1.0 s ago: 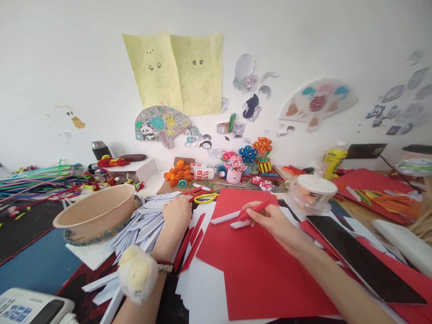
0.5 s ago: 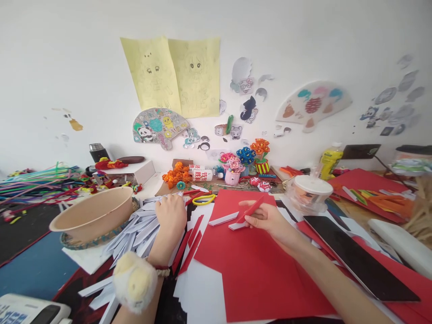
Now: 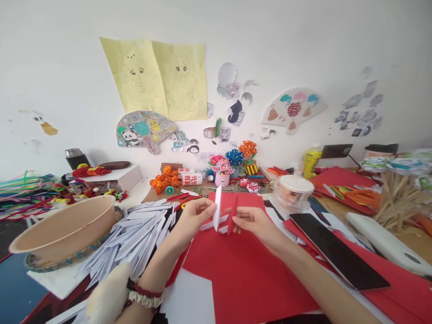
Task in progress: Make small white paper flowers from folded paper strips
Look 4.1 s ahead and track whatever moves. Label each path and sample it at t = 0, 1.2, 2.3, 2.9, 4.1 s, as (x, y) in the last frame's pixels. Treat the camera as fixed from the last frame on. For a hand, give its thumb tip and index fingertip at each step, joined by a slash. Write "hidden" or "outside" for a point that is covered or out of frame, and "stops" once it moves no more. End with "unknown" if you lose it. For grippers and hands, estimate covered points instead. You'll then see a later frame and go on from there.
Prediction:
red folded paper strip: (233, 215) (233, 224) (229, 235) stops
white folded paper strip: (217, 208) (229, 211) (232, 230) stops
left hand: (217, 204)/(216, 212) (229, 218)/(228, 224) (225, 217)/(221, 213) (220, 218)/(218, 216) (169, 216)/(173, 218)
right hand: (230, 217)/(224, 214) (230, 215)/(232, 233) (230, 225)/(233, 241) (232, 226)/(235, 245) (230, 229)/(230, 240)

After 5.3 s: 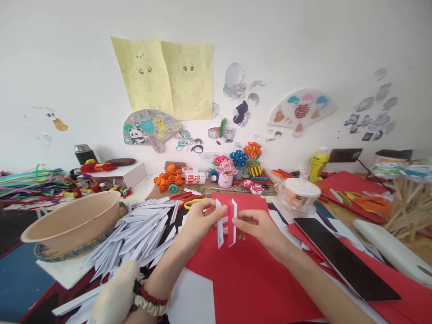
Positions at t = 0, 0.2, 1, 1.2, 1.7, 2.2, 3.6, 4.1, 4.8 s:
red folded paper strip: (232, 223) (230, 227) (230, 225) (231, 223) (234, 216) (235, 217) (238, 210) (238, 211) (240, 203)
white folded paper strip: (220, 224) (222, 227) (227, 235) (229, 228) (233, 214) (235, 215) (238, 207) (238, 209) (240, 205)
left hand: (231, 207)/(223, 214) (234, 211)/(224, 220) (239, 220)/(228, 229) (239, 219)/(234, 222) (235, 221)/(232, 225) (233, 221)/(233, 222) (232, 213)/(233, 205) (233, 214)/(235, 210) (226, 206)/(229, 204)
right hand: (232, 220)/(233, 230) (230, 227)/(229, 232) (227, 235)/(228, 238) (230, 229)/(228, 233) (239, 212)/(237, 217) (239, 213)/(240, 219) (247, 206)/(243, 201) (248, 205)/(241, 201) (258, 201)/(257, 209)

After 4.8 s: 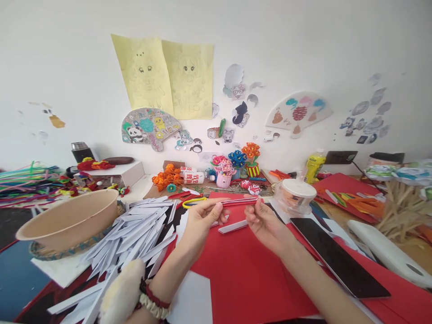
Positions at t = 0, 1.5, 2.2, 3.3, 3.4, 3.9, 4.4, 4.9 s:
red folded paper strip: (238, 202) (235, 206) (234, 206) (238, 213) (238, 214) (233, 213) (222, 208) (212, 215)
white folded paper strip: (238, 204) (235, 208) (234, 208) (240, 215) (240, 215) (233, 211) (223, 206) (213, 214)
left hand: (224, 205)/(228, 204) (229, 208)/(227, 209) (228, 206)/(226, 207) (237, 219)/(238, 227) (238, 221)/(238, 228) (232, 218)/(231, 223) (218, 209)/(216, 213) (206, 217)/(206, 219)
right hand: (256, 201)/(254, 208) (247, 203)/(241, 203) (245, 207)/(240, 205) (244, 206)/(240, 211) (244, 206)/(240, 211) (241, 206)/(232, 208) (238, 210)/(233, 203) (233, 229)/(233, 230)

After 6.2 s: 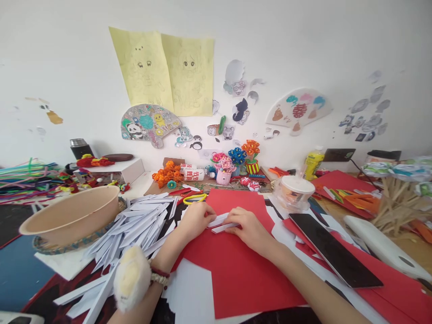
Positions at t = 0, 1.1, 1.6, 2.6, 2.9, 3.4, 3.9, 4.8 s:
white folded paper strip: (219, 218) (216, 222) (222, 221) stops
layered white and red folded strip: (216, 222) hidden (218, 227) (221, 229) (223, 229) (223, 227) (222, 230) (221, 231)
layered white and red folded strip: (225, 227) (225, 230) (224, 232) (224, 231) (224, 232) (225, 228) (224, 232) (226, 236)
left hand: (213, 217)/(216, 222) (220, 225)/(220, 225) (215, 222)/(219, 226) (213, 224)/(216, 230) (217, 227)/(219, 233) (219, 232)/(219, 233) (218, 225)/(218, 232) (216, 227)/(214, 236)
right hand: (225, 228)/(221, 228) (226, 234)/(225, 230) (228, 227)/(230, 231) (229, 229)/(226, 229) (230, 228)/(228, 227) (231, 226)/(229, 227) stops

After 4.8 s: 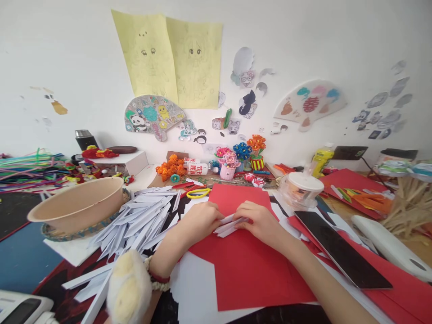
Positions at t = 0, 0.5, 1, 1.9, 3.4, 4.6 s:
left hand: (220, 221)/(217, 230) (217, 219)/(216, 225) (212, 218)/(219, 219) (228, 225)/(225, 226) stops

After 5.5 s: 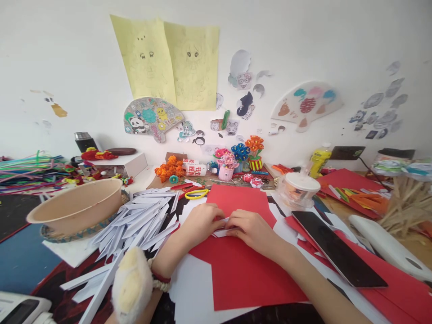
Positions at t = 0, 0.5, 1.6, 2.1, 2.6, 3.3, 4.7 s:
white folded paper strip: (225, 221) (225, 222) (232, 221) (237, 212) (239, 203) stops
layered white and red folded strip: (226, 223) (225, 223) (232, 224) (237, 215) (244, 203) stops
left hand: (226, 222)/(223, 225) (224, 223)/(224, 227) (223, 224)/(222, 226) (220, 218)/(218, 224) (231, 214)/(224, 225) (235, 213)/(234, 218) (232, 208)/(234, 216)
right hand: (227, 230)/(226, 232) (230, 228)/(232, 230) (236, 222)/(236, 226) (234, 215)/(230, 215) (240, 204)/(237, 195) (239, 207)/(238, 209) (244, 201)/(242, 205)

